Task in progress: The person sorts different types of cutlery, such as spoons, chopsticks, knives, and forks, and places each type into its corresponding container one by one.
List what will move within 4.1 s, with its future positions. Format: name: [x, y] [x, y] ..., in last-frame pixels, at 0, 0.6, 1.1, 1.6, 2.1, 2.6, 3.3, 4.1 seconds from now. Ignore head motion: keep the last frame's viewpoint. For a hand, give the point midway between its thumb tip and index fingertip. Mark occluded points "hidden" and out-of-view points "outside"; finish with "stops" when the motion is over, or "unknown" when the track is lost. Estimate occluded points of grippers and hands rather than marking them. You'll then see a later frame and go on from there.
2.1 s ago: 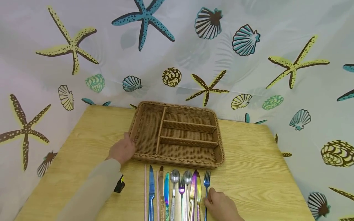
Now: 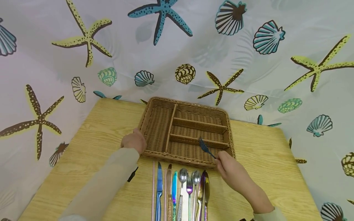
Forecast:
blue fork: [216, 158] [206, 152] [197, 156] [194, 158] stops
right hand: [215, 160] [205, 150] [198, 152] [198, 152] [198, 151] [203, 159] [210, 208] [212, 210]

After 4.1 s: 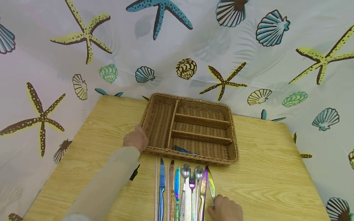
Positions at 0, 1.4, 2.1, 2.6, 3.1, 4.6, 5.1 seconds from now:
gold-bladed knife: [213, 198] [218, 197] [222, 183] [224, 162] [214, 138] hidden hidden
right hand: [215, 206] [217, 201] [222, 187] [223, 159] [214, 138] [203, 130] [203, 130]

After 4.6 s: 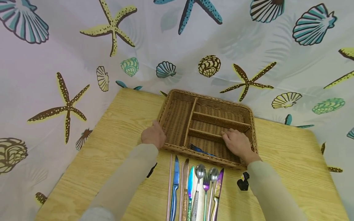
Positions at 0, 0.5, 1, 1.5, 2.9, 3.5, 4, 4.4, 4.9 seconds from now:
iridescent purple knife: [217, 197] [217, 197] [217, 197] [217, 197] [218, 198] [229, 201] [229, 199] [231, 198] [232, 191]
right hand: [221, 131] [221, 131] [222, 134] [221, 150] [220, 203] [230, 204] [231, 203] [231, 201] [230, 195]

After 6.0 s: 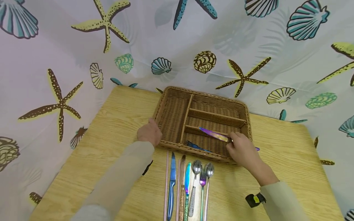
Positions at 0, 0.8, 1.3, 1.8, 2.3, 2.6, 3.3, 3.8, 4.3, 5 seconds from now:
iridescent purple knife: [229, 140] [217, 130] stops
right hand: [227, 140] [215, 127] [214, 126] [213, 125] [217, 127] [219, 132] [220, 166] [209, 187] [211, 188] [214, 189]

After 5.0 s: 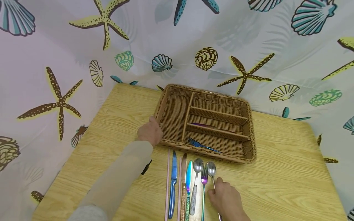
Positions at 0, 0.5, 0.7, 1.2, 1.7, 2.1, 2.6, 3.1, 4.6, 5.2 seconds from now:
slim silver spoon: [215, 186] [225, 186] [228, 182] [232, 159] [228, 131] [224, 113] [223, 111] hidden hidden hidden
right hand: [215, 187] [228, 187] [229, 182] [231, 159] [228, 133] [223, 113] [222, 111] [216, 111] [217, 133] [209, 188]

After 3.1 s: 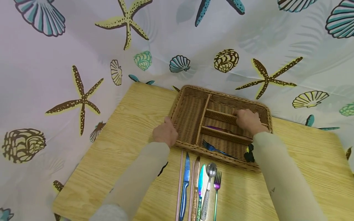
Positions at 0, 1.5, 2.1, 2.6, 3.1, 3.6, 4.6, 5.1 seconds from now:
iridescent purple-green fork: [216, 196] [216, 196] [216, 196] [219, 197] [220, 198] [226, 197] [236, 149] [228, 146]
right hand: [233, 114] [235, 138] [223, 194] [220, 197] [220, 199] [225, 198] [231, 146] [225, 142]

